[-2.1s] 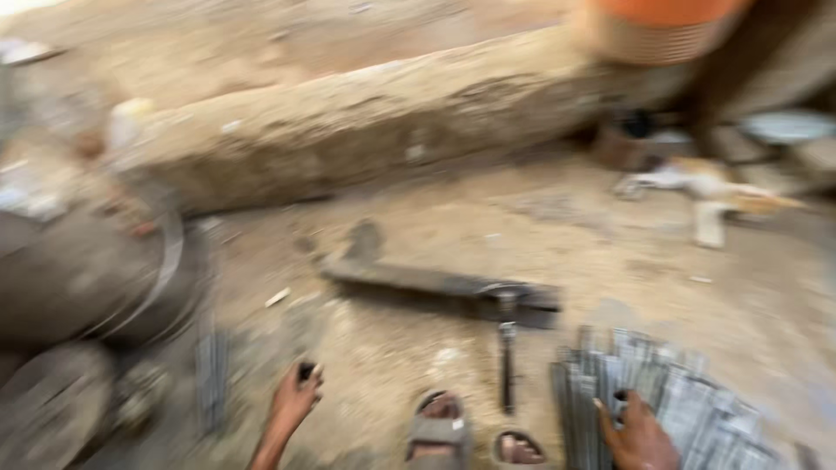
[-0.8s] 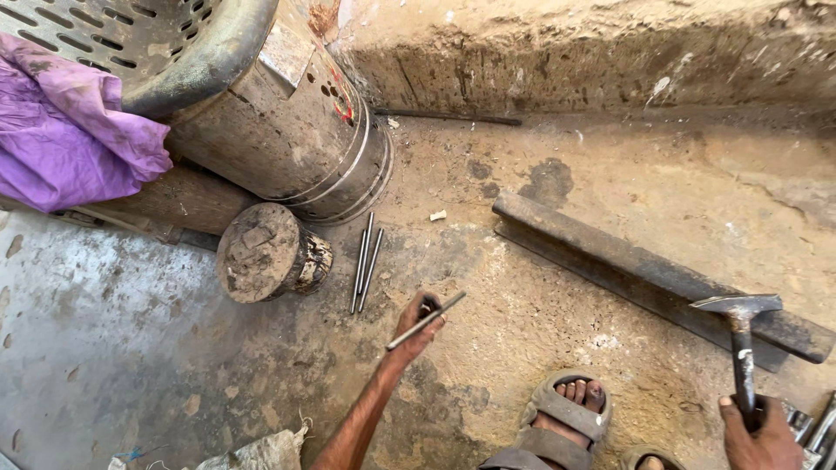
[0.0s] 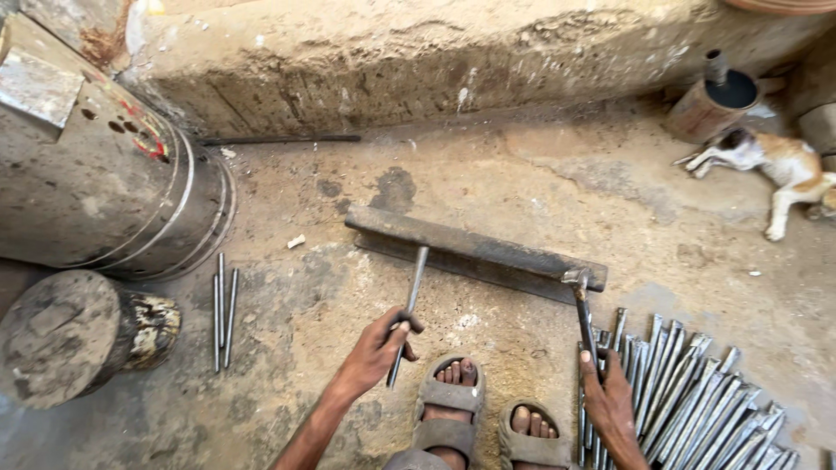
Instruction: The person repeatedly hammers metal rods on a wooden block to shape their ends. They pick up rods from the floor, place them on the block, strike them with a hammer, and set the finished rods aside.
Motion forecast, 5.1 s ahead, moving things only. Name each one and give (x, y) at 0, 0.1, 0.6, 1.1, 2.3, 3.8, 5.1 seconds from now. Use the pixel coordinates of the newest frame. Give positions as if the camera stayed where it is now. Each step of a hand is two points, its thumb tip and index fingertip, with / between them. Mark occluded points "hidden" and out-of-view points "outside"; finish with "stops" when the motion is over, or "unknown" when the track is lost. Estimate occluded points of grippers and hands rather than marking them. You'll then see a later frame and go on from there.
hammer with dark handle: (585, 320) (589, 321) (597, 321) (606, 323) (603, 309) (578, 351) (602, 288)
short shiny metal rod: (408, 315) (449, 285) (528, 270) (522, 287) (531, 280) (593, 283) (524, 273)
left hand: (411, 326)/(420, 327) (439, 314)/(444, 296) (508, 281)/(495, 280) (487, 299)/(481, 288) (505, 289)/(489, 291) (557, 304)/(547, 309) (503, 281)/(489, 285)
right hand: (586, 355)/(594, 360) (591, 359)/(594, 354) (599, 360)/(610, 359) (607, 353)/(607, 352) (615, 356)/(609, 372) (570, 381)/(585, 380) (603, 316)/(594, 338)

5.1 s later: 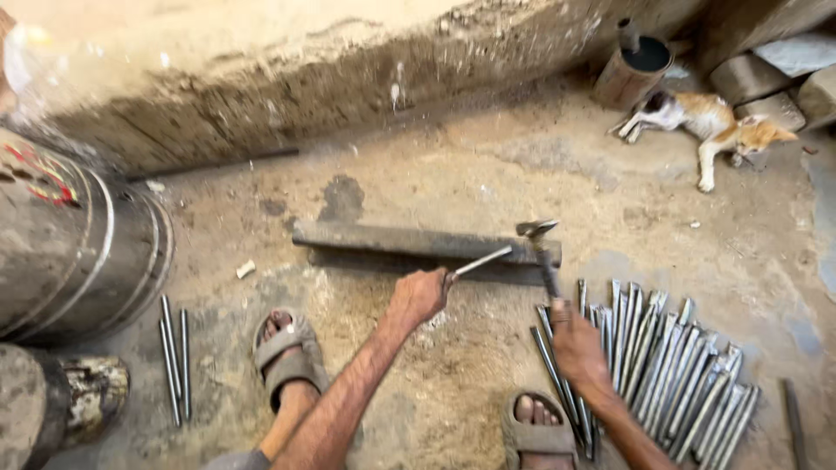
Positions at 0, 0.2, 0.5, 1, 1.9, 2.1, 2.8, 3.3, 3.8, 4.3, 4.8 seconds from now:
hammer with dark handle: (546, 268) (630, 229) (547, 261) (553, 275) (656, 230) (540, 269) (536, 281) (540, 283) (559, 284) (552, 262) (562, 276)
left hand: (456, 276)/(444, 282) (452, 280)/(440, 289) (455, 274)/(446, 274) (449, 277)/(442, 276) (445, 279)/(429, 281) (448, 247)/(433, 248) (442, 270)/(435, 267) (442, 276)/(431, 280) (460, 279)/(447, 277) (465, 278)/(447, 283) (465, 281)/(450, 284)
right hand: (553, 294)/(550, 316) (632, 300)/(604, 306) (561, 292)/(559, 311) (560, 302)/(559, 316) (638, 307)/(598, 307) (556, 293)/(553, 308) (546, 301)/(547, 312) (554, 311)/(556, 322) (579, 322)/(580, 321) (573, 305)/(569, 320) (571, 320)/(568, 313)

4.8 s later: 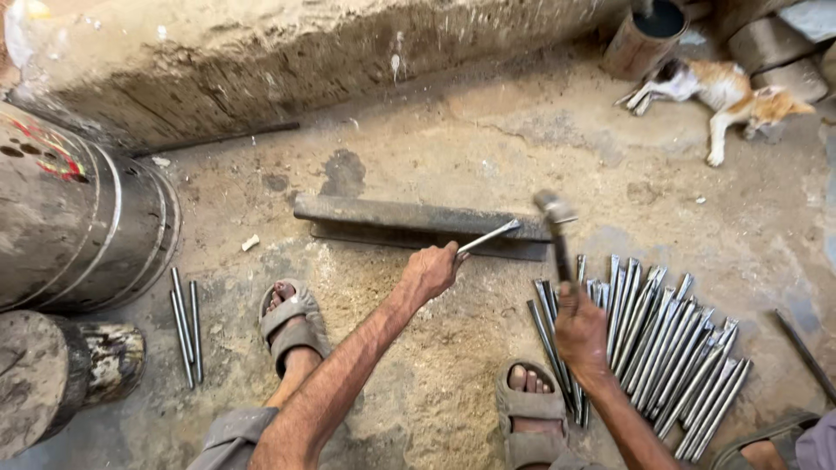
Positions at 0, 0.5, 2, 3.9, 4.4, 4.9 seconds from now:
hammer with dark handle: (562, 251) (540, 250) (552, 251) (637, 326) hidden hidden
short shiny metal rod: (196, 332) (196, 332) (196, 332) hidden (186, 322) (217, 308)
left hand: (465, 255)/(450, 259) (463, 253)/(451, 254) (456, 254)/(448, 253) (246, 282)/(223, 277) (200, 362)/(178, 362) (223, 355)/(230, 349)
right hand: (568, 293)/(566, 287) (552, 275)/(553, 277) (559, 284)/(558, 290) (661, 366)/(647, 398) unknown

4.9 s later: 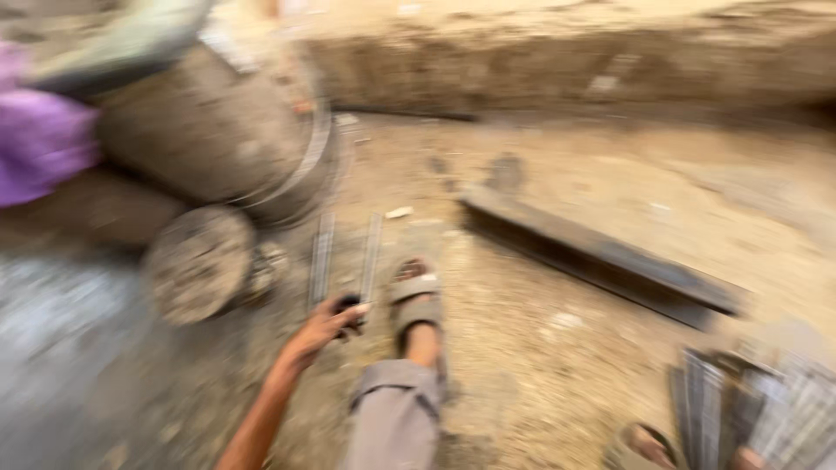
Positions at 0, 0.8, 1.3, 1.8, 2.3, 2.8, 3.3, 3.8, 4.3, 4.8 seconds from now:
hammer with dark handle: hidden (726, 431) (732, 443) (717, 407) (833, 307) (785, 290) (762, 304) (706, 345) (707, 305) (703, 324)
short shiny metal rod: (370, 265) (683, 105) (696, 268) (634, 279) (614, 273) stops
left hand: (364, 308)/(365, 304) (703, 134)/(711, 86) (669, 282)/(675, 275) (606, 289)/(597, 282) (595, 282)/(585, 277) (600, 287)/(587, 285) (588, 293)/(580, 288) (588, 291)/(584, 280) (588, 284)/(576, 280) (590, 282)/(574, 281)

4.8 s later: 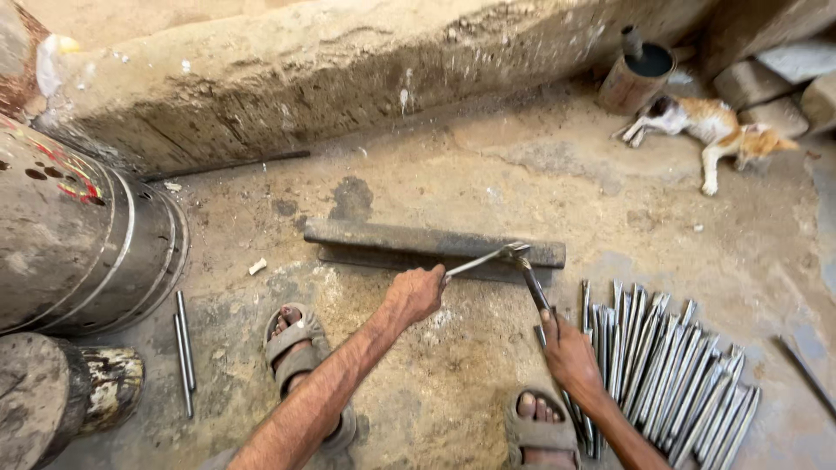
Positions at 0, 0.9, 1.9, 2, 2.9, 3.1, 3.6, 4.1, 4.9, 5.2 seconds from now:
hammer with dark handle: (534, 283) (533, 278) (620, 227) (546, 270) (537, 267) (549, 257) (528, 269) (519, 276) (515, 269) (541, 239)
short shiny metal rod: (470, 264) (468, 263) (472, 255) (472, 256) (469, 259) (472, 257) (476, 295) (466, 306) (462, 260) (465, 260)
left hand: (444, 276)/(433, 279) (448, 272)/(435, 275) (447, 267)/(432, 273) (450, 268)/(435, 272) (446, 266)/(436, 269) (443, 273)/(434, 275) (453, 298)/(443, 304) (455, 312)/(450, 317) (442, 274)/(426, 282) (440, 275)/(426, 283)
right hand: (545, 302)/(552, 322) (547, 301)/(550, 315) (607, 287)/(592, 290) (559, 301)/(556, 304) (547, 284)/(552, 302) (564, 293)/(563, 326) (544, 297)/(547, 327) (531, 307)/(526, 329) (531, 302)/(532, 302) (562, 289)/(559, 286)

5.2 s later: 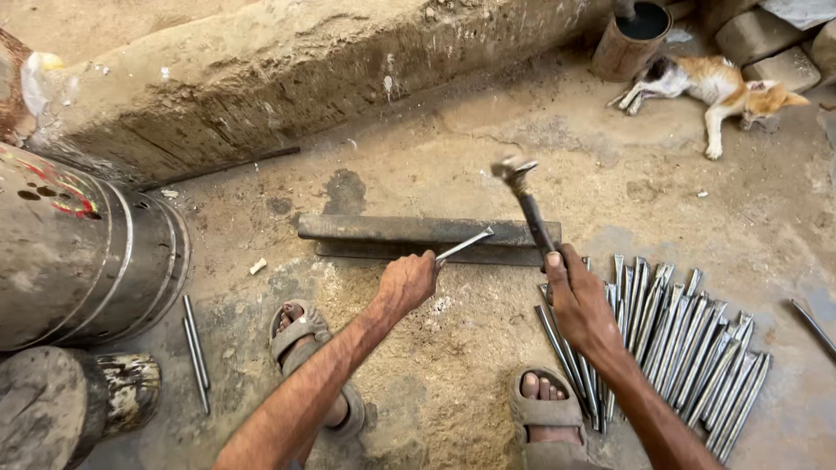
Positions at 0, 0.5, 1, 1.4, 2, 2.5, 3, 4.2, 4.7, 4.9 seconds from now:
hammer with dark handle: (534, 219) (532, 252) (542, 258) (534, 264) (548, 263) (536, 263) (561, 251) (565, 259) (555, 257) (550, 251)
short shiny metal rod: (461, 245) (462, 247) (461, 252) (489, 301) (486, 248) (481, 251) (488, 246) stops
left hand: (436, 263)/(423, 272) (440, 264)/(427, 270) (446, 270)/(440, 281) (479, 301)/(472, 300) (465, 269)/(454, 278) (466, 266)/(450, 272) (468, 264)/(453, 272) (470, 260)/(457, 254) (463, 265)/(450, 268) (465, 262)/(453, 264)
right hand: (557, 270)/(556, 265) (552, 283)/(557, 285) (556, 286)/(558, 296) (548, 290)/(548, 298) (564, 298)/(562, 293) (555, 297)/(555, 299) (574, 278)/(567, 266) (585, 298)/(576, 313) (569, 289)/(570, 282) (571, 283)/(569, 298)

